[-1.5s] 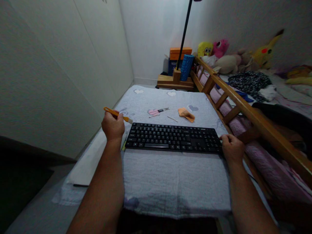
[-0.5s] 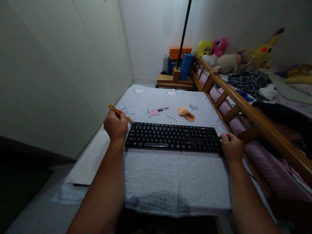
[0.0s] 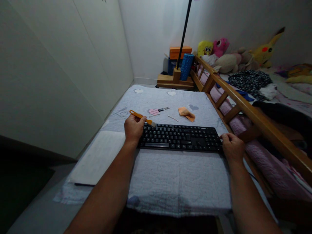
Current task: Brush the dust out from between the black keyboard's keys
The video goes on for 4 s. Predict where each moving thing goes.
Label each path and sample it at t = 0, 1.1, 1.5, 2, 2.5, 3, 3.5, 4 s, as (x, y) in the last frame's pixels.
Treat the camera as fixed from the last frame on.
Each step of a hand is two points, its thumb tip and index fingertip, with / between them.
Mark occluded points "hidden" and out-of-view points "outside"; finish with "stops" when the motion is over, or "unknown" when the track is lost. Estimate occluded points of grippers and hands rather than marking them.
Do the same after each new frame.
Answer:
small orange-handled brush: (142, 118) (143, 118) (139, 118) (129, 116) (122, 115) (147, 121) (134, 119) (125, 116)
left hand: (145, 117)/(143, 118) (146, 117)/(144, 117) (141, 117)/(139, 117) (130, 116)/(128, 115) (125, 115)/(123, 113) (149, 119)/(147, 120) (135, 118)/(134, 117) (126, 117)/(127, 115)

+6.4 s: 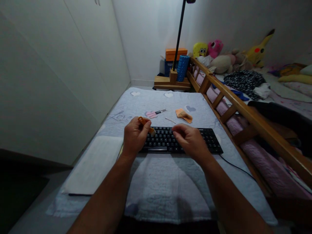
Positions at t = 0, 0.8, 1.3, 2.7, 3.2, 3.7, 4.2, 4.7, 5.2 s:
small orange-handled brush: (146, 125) (166, 123) (154, 122) (179, 121) (189, 122) (196, 121) (204, 122) (206, 122) (179, 119)
left hand: (149, 122)/(148, 123) (128, 117)/(130, 120) (131, 123)/(134, 123) (132, 121)/(133, 120) stops
right hand: (175, 132)/(171, 132) (163, 125)/(160, 126) (153, 124)/(152, 123) (178, 118)/(177, 121) (189, 119)/(186, 124) (195, 118)/(192, 121) (204, 119)/(201, 122) (205, 120)/(202, 123) (176, 116)/(177, 120)

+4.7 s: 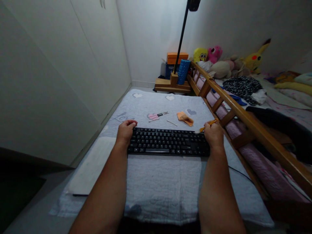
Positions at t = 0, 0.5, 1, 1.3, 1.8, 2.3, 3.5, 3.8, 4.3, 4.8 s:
small orange-handled brush: (207, 126) (182, 123) (157, 131) (168, 128) (168, 130) (165, 129) (192, 129) (197, 129) (206, 129) (208, 128)
right hand: (206, 124)/(203, 126) (180, 120)/(179, 123) (156, 129)/(156, 131) (166, 126)/(165, 129) (168, 126)/(166, 129) (165, 127)/(164, 130) (192, 127)/(190, 129) (196, 126)/(194, 129) (204, 128)/(202, 130) (205, 126)/(203, 128)

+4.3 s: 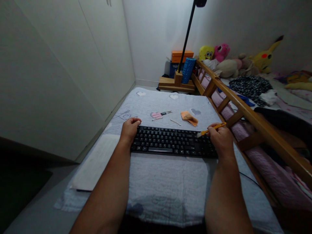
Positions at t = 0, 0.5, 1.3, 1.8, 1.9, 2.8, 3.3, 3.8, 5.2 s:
small orange-handled brush: (212, 129) (213, 128) (169, 132) (169, 133) (172, 133) (168, 132) (170, 132) (163, 134) (173, 132)
right hand: (209, 128)/(207, 131) (211, 126)/(208, 129) (168, 130)/(167, 133) (168, 130)/(167, 134) (171, 130)/(170, 133) (166, 131)/(165, 133) (167, 130)/(167, 132) (160, 133)/(160, 135) (174, 130)/(172, 133)

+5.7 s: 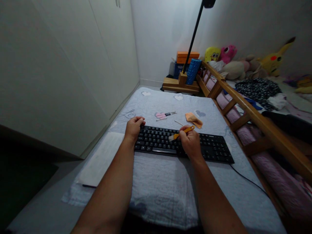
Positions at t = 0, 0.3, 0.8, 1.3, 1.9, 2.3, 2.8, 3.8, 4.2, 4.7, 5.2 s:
small orange-handled brush: (181, 133) (191, 129) (187, 134) (195, 135) (196, 136) (202, 137) (205, 137) (212, 137) (212, 138) (215, 138) (219, 138)
right hand: (183, 131)/(180, 134) (189, 127)/(187, 129) (183, 133)/(182, 134) (192, 133)/(190, 136) (194, 134)/(191, 136) (200, 135)/(197, 137) (204, 135)/(201, 137) (211, 135)/(207, 136) (212, 136)/(208, 137) (216, 136)/(212, 137) (219, 136)/(216, 138)

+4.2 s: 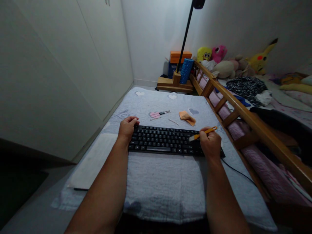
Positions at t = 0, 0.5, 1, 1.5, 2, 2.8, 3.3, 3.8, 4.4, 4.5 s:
small orange-handled brush: (203, 134) (207, 134) (210, 134) (199, 131) (204, 131) (196, 138) (196, 134) (195, 134) (190, 137) (185, 138)
right hand: (203, 132)/(200, 133) (207, 132)/(204, 133) (210, 132)/(207, 134) (197, 129)/(196, 131) (201, 129)/(199, 130) (194, 139)/(192, 141) (194, 135)/(192, 137) (192, 135)/(190, 136) (187, 139)/(185, 139) (182, 139)/(180, 139)

